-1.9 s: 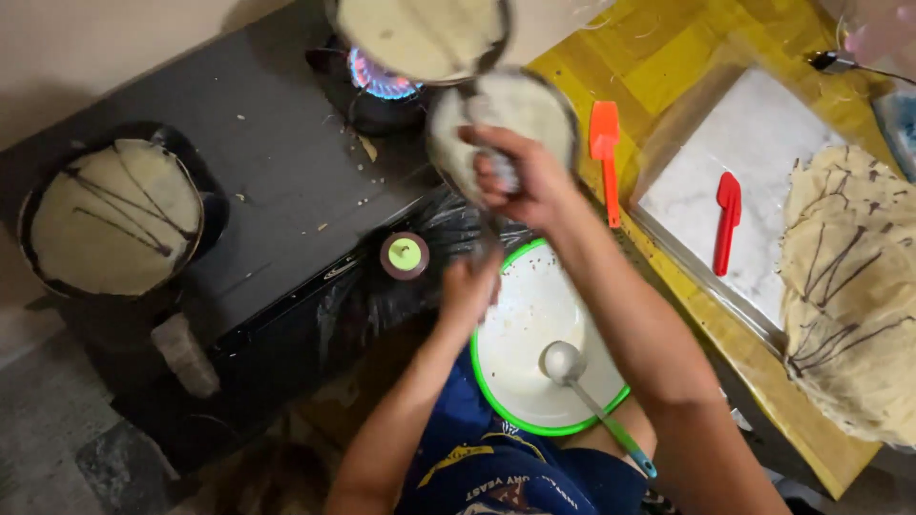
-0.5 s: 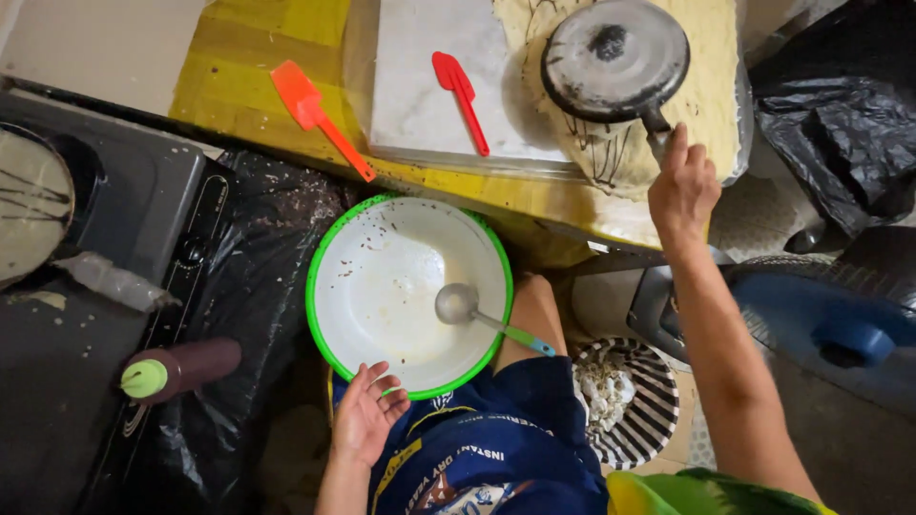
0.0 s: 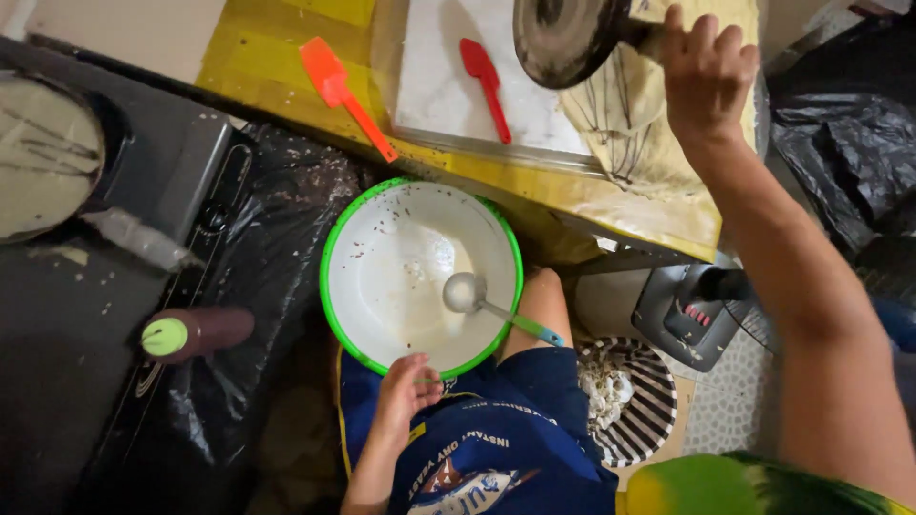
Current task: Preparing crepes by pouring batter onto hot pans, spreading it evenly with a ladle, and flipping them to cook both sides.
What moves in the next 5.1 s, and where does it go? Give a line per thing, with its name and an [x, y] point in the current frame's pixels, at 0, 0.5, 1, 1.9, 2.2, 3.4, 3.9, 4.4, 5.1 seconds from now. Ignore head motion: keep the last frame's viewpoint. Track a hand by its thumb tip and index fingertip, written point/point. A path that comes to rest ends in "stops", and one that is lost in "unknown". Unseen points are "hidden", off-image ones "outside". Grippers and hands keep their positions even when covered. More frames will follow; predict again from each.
frying pan with wrapped handle: [570, 26] [210, 205] [101, 410] [408, 309] [270, 308] [347, 220] [364, 217] [353, 255] [348, 272]
ladle with green handle: [495, 309] [495, 309] [495, 309] [495, 309] [495, 309] [479, 231] [487, 323] [473, 316] [433, 278]
chocolate squeeze bottle with green cap: [197, 332] [207, 312] [217, 292] [506, 361] [400, 290] [193, 338] stops
left hand: [419, 360]/[427, 356] [380, 356]/[343, 327] [237, 502]/[248, 509] [404, 410]/[404, 426] [337, 443]/[336, 448] [372, 328]/[342, 304] [380, 329]/[348, 304] [338, 366]/[312, 382] [355, 349]/[364, 374]
right hand: [695, 24]/[681, 11] [372, 304]/[368, 332] [216, 326]/[222, 275] [463, 362]/[489, 321] [368, 294]/[390, 252] [522, 270]/[514, 250] [518, 344]/[524, 335] [532, 336]/[543, 316] [530, 335]/[516, 291]

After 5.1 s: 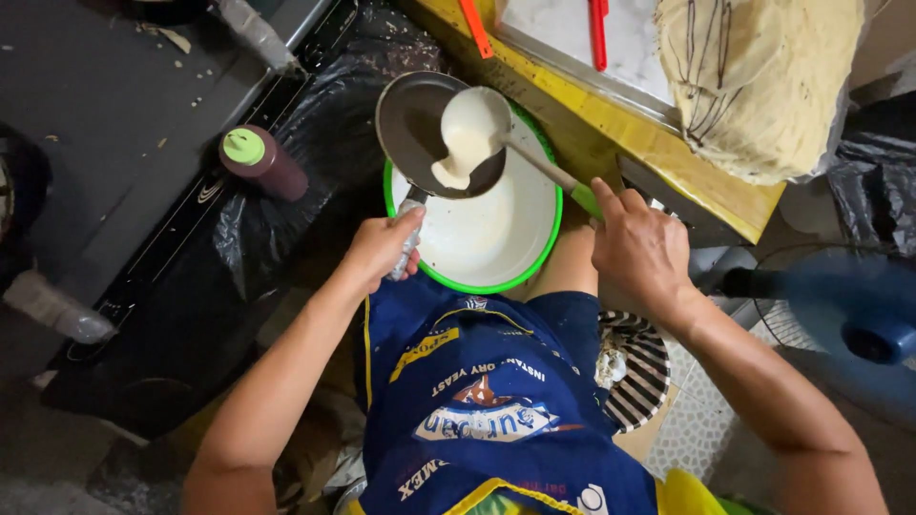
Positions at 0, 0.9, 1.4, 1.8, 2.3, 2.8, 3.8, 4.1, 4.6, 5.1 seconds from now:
frying pan with wrapped handle: [437, 134] [475, 100] [511, 200] [526, 180] [549, 145] [566, 108] [418, 135] [425, 129] [475, 127] [456, 104]
ladle with green handle: [524, 150] [524, 152] [538, 186] [585, 163] [584, 101] [571, 128] [530, 238] [525, 256] [522, 165] [548, 151]
left hand: [422, 211]/[419, 242] [469, 239]/[467, 257] [474, 232]/[459, 262] [471, 263]/[453, 278] [518, 274]/[507, 287] [509, 250]/[495, 264] [414, 256]/[401, 274] [408, 240]/[388, 259] [447, 227]/[441, 245] [436, 201]/[431, 225]
right hand: [600, 227]/[597, 184] [623, 243]/[616, 198] [598, 256]/[601, 224] [627, 243]/[637, 211] [654, 192]/[663, 158] [671, 227]/[665, 191] [546, 280]/[548, 260] [567, 292]/[567, 272] [586, 259]/[585, 213] [602, 256]/[609, 213]

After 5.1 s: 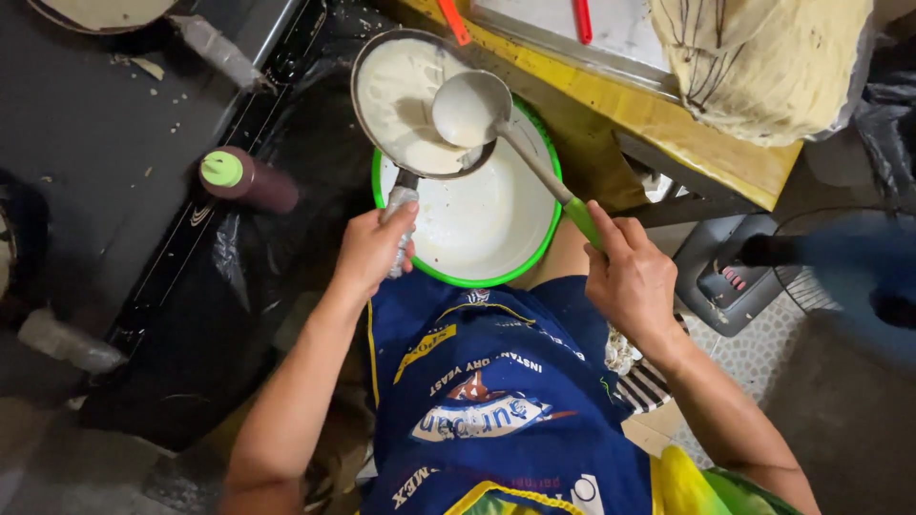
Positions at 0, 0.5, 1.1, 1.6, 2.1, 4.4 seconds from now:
frying pan with wrapped handle: [424, 104] [422, 127] [416, 124] [369, 128] outside hidden
ladle with green handle: [518, 146] [521, 130] [519, 102] [524, 221] [526, 230] [526, 230]
left hand: [414, 206]/[413, 230] [403, 211]/[412, 239] [419, 235]/[434, 252] [430, 268]/[432, 292] [191, 457]/[207, 455] [219, 315]/[193, 328]
right hand: [589, 247]/[590, 204] [584, 225]/[584, 181] [579, 213]/[587, 167] [555, 260]/[555, 237] [298, 320]/[295, 306] [806, 25]/outside

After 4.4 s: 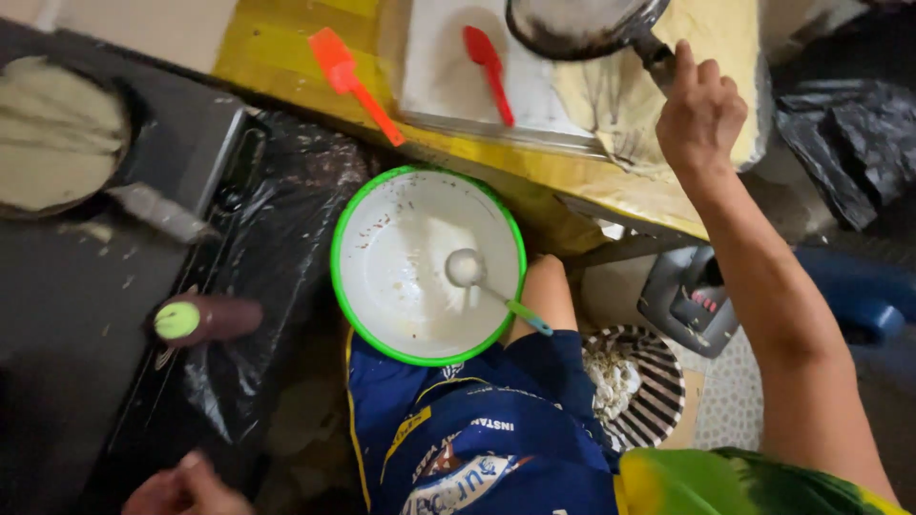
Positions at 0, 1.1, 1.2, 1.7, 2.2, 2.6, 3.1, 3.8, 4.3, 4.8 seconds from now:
frying pan with wrapped handle: [584, 14] [289, 184] [364, 172] [634, 310] [622, 353] [616, 363] [652, 396] [685, 320] [29, 338] [77, 297]
small red spatula: [490, 72] [493, 63] [504, 78] [637, 307] [663, 389] [677, 405] [694, 396] [716, 386] [362, 221] [296, 190]
left hand: [188, 457]/[160, 478] [364, 334]/[362, 335] [403, 309]/[396, 324] [588, 378]/[562, 380] [589, 397]/[573, 401] [576, 393]/[564, 404] [590, 413]/[582, 428] [575, 397]/[546, 382] [169, 424]/[186, 439] [162, 372]/[181, 381]
right hand: [687, 93]/[687, 42] [501, 87]/[508, 61] [520, 107]/[522, 68] [621, 342]/[630, 321] [653, 415]/[654, 399] [662, 423]/[668, 410] [673, 422]/[685, 412] [718, 411]/[715, 402] [392, 250]/[390, 228] [309, 228]/[317, 189]

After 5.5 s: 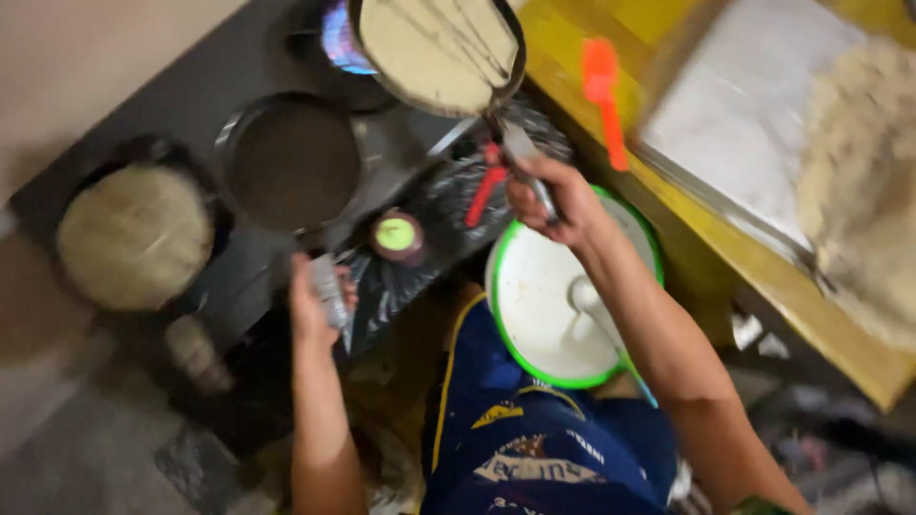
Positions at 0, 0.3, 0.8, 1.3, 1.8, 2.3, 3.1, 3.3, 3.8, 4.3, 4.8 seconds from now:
frying pan with wrapped handle: [437, 40] [709, 285] [862, 407] [912, 216] [795, 120] [342, 100] [357, 131] [422, 140] [727, 345] outside outside
frying pan with wrapped handle: [292, 162] hidden hidden hidden [258, 157] [258, 157] [258, 157] [258, 157] hidden hidden hidden
small red spatula: [487, 183] [487, 183] [487, 183] [487, 183] [487, 183] [487, 183] [487, 155] [514, 158] [690, 368] [738, 501] outside
left hand: [298, 255]/[343, 271] [458, 299]/[453, 288] [626, 397]/[608, 373] [563, 369]/[545, 346] [715, 349]/[683, 272] [468, 301]/[468, 275] [410, 302]/[411, 313] [444, 302]/[443, 324] [632, 416]/[612, 424] outside/[669, 513] outside/[674, 501]
right hand: [521, 152]/[512, 172] [732, 451]/[695, 415] outside/[784, 511] [891, 346]/outside [818, 282]/[736, 284] [511, 217]/[488, 256] [476, 178]/[485, 169] [499, 170]/[521, 161] [715, 419]/[726, 395] outside outside

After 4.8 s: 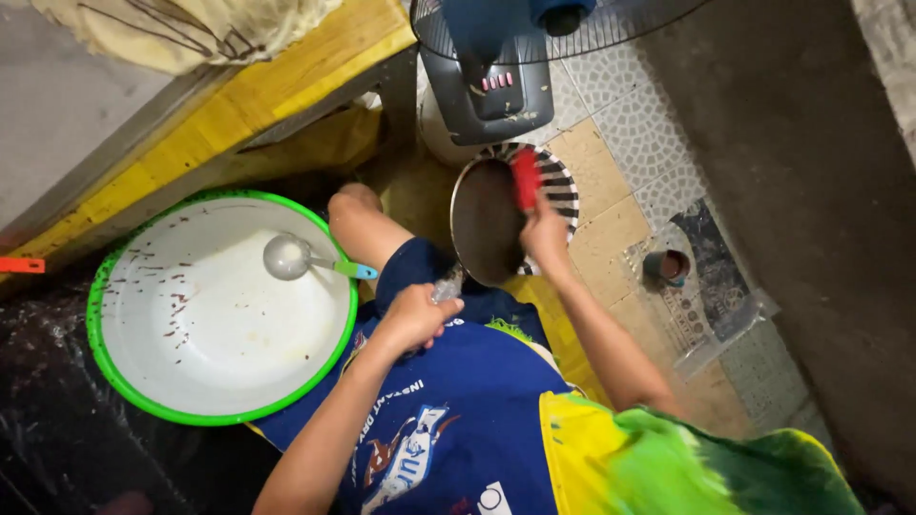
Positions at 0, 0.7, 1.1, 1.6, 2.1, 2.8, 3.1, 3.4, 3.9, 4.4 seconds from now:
frying pan with wrapped handle: [491, 222] [454, 185] [503, 214] [456, 225] outside outside stops
small red spatula: [527, 186] [529, 214] [568, 163] [483, 169] [402, 175] [72, 429] [54, 487] stops
left hand: [457, 306]/[445, 311] [422, 298]/[414, 308] [440, 309]/[438, 328] [420, 306]/[420, 322] outside outside outside outside outside outside
right hand: [532, 213]/[532, 194] [526, 233]/[528, 219] [540, 196]/[543, 183] [564, 211]/[562, 210] [433, 171]/[442, 167] [141, 390]/[112, 367] [194, 447]/[210, 415] [317, 470]/[317, 456] outside outside

